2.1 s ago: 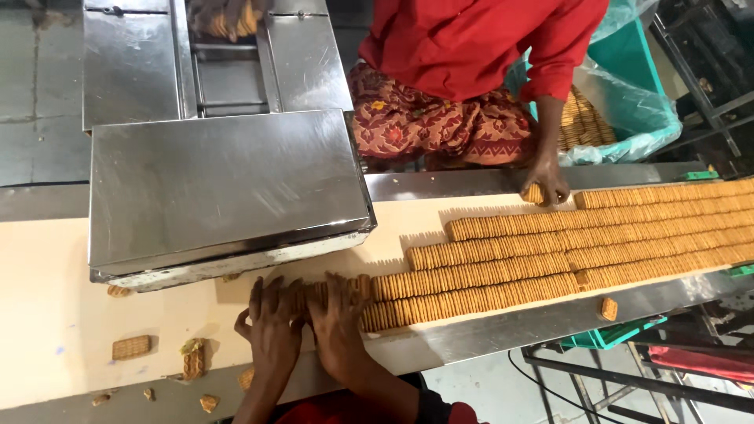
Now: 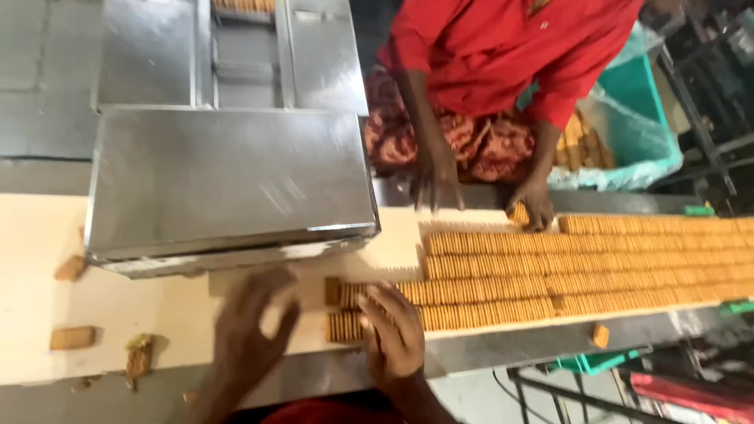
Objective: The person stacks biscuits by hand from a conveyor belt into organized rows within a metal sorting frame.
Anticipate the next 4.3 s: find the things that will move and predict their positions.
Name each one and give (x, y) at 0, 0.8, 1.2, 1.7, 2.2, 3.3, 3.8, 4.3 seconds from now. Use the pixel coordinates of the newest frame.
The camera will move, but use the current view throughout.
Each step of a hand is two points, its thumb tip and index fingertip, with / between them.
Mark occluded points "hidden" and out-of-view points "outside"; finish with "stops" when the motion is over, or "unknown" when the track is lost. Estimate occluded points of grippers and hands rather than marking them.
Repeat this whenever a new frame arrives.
stack of biscuits: (349, 326) (315, 336) (319, 346) (271, 266) (198, 126) hidden hidden hidden
stack of biscuits: (398, 322) (365, 332) (361, 346) (357, 258) (241, 73) hidden hidden hidden
stack of biscuits: (351, 292) (351, 292) (351, 292) (351, 292) (351, 292) (351, 292) (266, 308) (243, 311)
stack of biscuits: (401, 293) (401, 293) (401, 293) (401, 293) (401, 293) (401, 293) (323, 306) (310, 301)
left hand: (290, 294)/(281, 273) (322, 364)/(317, 332) (335, 369)/(331, 331) (288, 275)/(294, 248) (253, 142)/(225, 108) (291, 314)/(275, 272) (288, 319)/(286, 281) (295, 310)/(290, 280)
right hand: (362, 314)/(361, 287) (345, 359)/(370, 327) (347, 363)/(358, 328) (346, 279)/(344, 239) (221, 87)/(216, 42) (315, 343)/(344, 305) (303, 322)/(340, 290) (312, 306)/(309, 273)

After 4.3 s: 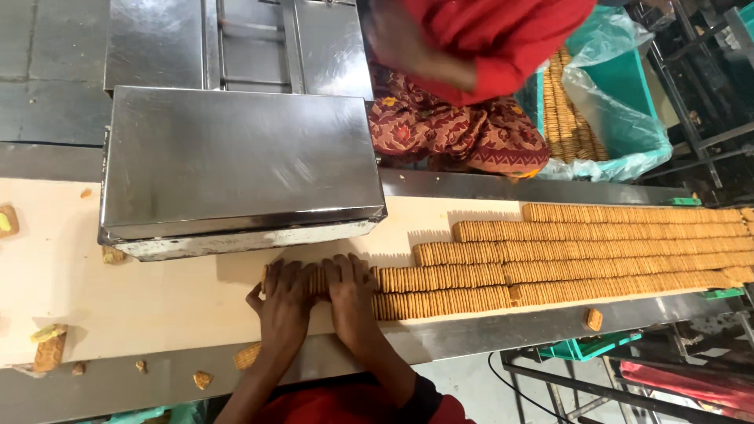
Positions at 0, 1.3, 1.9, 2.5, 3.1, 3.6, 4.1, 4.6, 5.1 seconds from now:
stack of biscuits: (289, 280) (226, 152) (258, 66) hidden hidden hidden hidden hidden hidden
stack of biscuits: (342, 278) (322, 117) (252, 9) hidden hidden hidden hidden hidden hidden
stack of biscuits: hidden (370, 317) (370, 317) (370, 317) (321, 317) (308, 317) (309, 319) (302, 314) (299, 315)
stack of biscuits: hidden hidden hidden hidden (366, 313) (356, 316) (354, 320) (347, 316) (343, 316)
left hand: (315, 298)/(310, 268) (279, 182)/(262, 140) (281, 80)/(267, 48) (303, 240)/(296, 210) (316, 342)/(305, 307) (329, 344)/(322, 310) (326, 342)/(325, 308) (322, 336)/(320, 307) (319, 335)/(316, 304)
right hand: (332, 293)/(329, 260) (319, 142)/(300, 97) (309, 45)/(307, 24) (329, 294)/(349, 246) (340, 347)/(371, 315) (339, 341)/(351, 307) (365, 354)/(362, 310) (371, 342)/(373, 306) (357, 335)/(362, 306)

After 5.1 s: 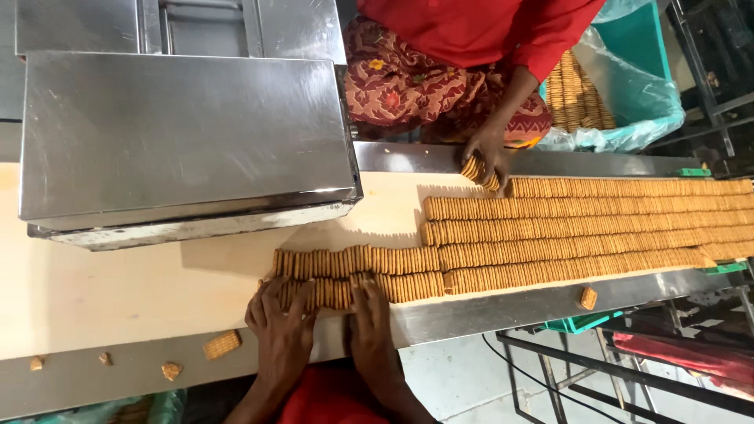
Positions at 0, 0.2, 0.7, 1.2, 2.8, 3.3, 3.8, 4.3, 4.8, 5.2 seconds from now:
stack of biscuits: (291, 296) (293, 294) (267, 264) (82, 16) hidden hidden hidden hidden hidden hidden
stack of biscuits: (338, 293) (340, 290) (342, 258) outside hidden hidden hidden hidden hidden hidden
stack of biscuits: (298, 264) (298, 264) (298, 264) (298, 264) hidden hidden hidden (210, 93) (179, 77) (187, 35)
stack of biscuits: (346, 261) (346, 261) (346, 261) (346, 261) hidden hidden hidden (312, 57) (215, 28) outside
left hand: (314, 313)/(308, 282) (316, 315)/(311, 285) (278, 275)/(286, 239) (176, 49)/(124, 6) unknown
right hand: (354, 311)/(358, 281) (326, 314)/(334, 280) (323, 271)/(320, 229) outside (310, 234)/(362, 214) unknown

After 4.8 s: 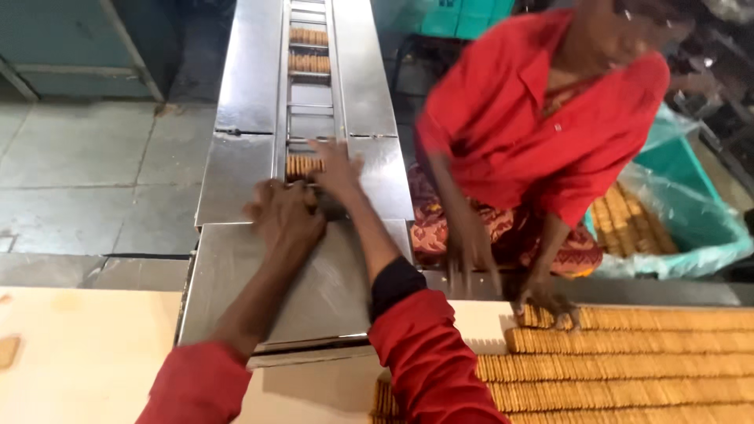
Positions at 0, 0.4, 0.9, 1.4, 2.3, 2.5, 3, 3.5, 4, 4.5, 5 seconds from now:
stack of biscuits: (289, 198) (288, 170) (288, 170) hidden hidden hidden hidden hidden hidden hidden hidden
stack of biscuits: (309, 166) (286, 131) hidden hidden hidden hidden hidden hidden hidden hidden hidden
stack of biscuits: hidden (364, 421) (364, 421) (300, 418) (301, 418) (297, 423) (253, 320) (210, 199) (244, 182) (245, 129) hidden
stack of biscuits: hidden hidden hidden (350, 410) (352, 419) (345, 420) (358, 298) (269, 155) (235, 131) hidden hidden
stack of biscuits: hidden (309, 371) (309, 371) (309, 371) (309, 371) (309, 371) (309, 371) (309, 371) (309, 371) (309, 371) (259, 389)
stack of biscuits: hidden hidden hidden (348, 375) (348, 375) (348, 375) (348, 375) (348, 375) (348, 375) (330, 378) (314, 381)
left hand: (319, 211)/(306, 197) (266, 175)/(262, 157) (282, 309)/(264, 264) outside/(281, 397) outside/(313, 407) outside/(311, 408) (253, 326)/(260, 302) (257, 211)/(225, 185) (253, 192)/(246, 163) (259, 308)/(250, 292) (253, 416)/(245, 369)
right hand: (311, 174)/(311, 141) (319, 183)/(329, 164) (311, 348)/(318, 299) outside outside/(341, 404) outside/(335, 405) (352, 325)/(351, 282) (259, 152)/(249, 132) (288, 168)/(296, 149) (292, 361)/(321, 319) outside/(321, 392)

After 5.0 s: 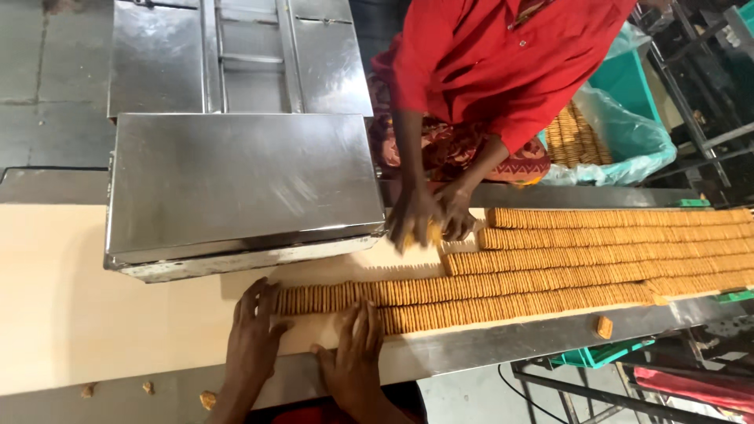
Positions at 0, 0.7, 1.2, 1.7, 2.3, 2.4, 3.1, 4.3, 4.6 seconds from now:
stack of biscuits: (295, 300) (274, 303) (250, 158) (279, 94) hidden hidden hidden hidden hidden
stack of biscuits: (344, 297) (324, 297) (312, 98) (269, 39) hidden hidden hidden hidden hidden
stack of biscuits: hidden hidden (366, 319) (366, 319) (366, 319) (366, 319) (330, 336) (246, 158) (233, 114)
stack of biscuits: hidden hidden hidden hidden (403, 316) (399, 319) (375, 338) (315, 119) (288, 73)
left hand: (288, 326)/(277, 284) (288, 321)/(289, 290) (289, 176)/(265, 133) (301, 113)/(289, 69) (309, 154)/(292, 113) (312, 232)/(293, 183) (324, 366)/(313, 328) (282, 183)/(266, 141) (276, 128)/(247, 99)
right hand: (312, 348)/(352, 307) (303, 316)/(297, 282) (289, 113)/(289, 80) (321, 56)/(318, 32) (315, 195)/(327, 142) (326, 278)/(340, 223) (346, 368)/(386, 341) (294, 143)/(293, 107) (264, 95)/(269, 56)

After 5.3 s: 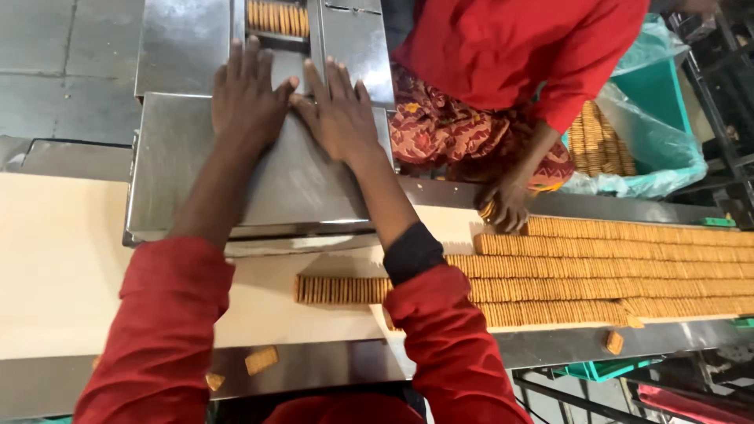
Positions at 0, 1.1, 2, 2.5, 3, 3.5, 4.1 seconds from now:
stack of biscuits: (319, 290) (279, 307) (179, 197) (207, 119) (213, 43) hidden hidden
stack of biscuits: (368, 290) (335, 301) (297, 164) (233, 50) outside hidden hidden
stack of biscuits: hidden hidden (362, 351) (362, 351) (362, 351) (362, 351) (304, 337)
left hand: (293, 81)/(264, 51) (286, 327)/(275, 288) (237, 218)/(209, 171) (250, 132)/(219, 96) (175, 58)/(158, 42) (219, 243)/(203, 217) (325, 339)/(306, 310)
right hand: (297, 105)/(311, 66) (302, 329)/(330, 291) (307, 200)/(272, 148) (229, 55)/(205, 19) (274, 79)/(277, 58) (295, 276)/(309, 230) (340, 333)/(376, 309)

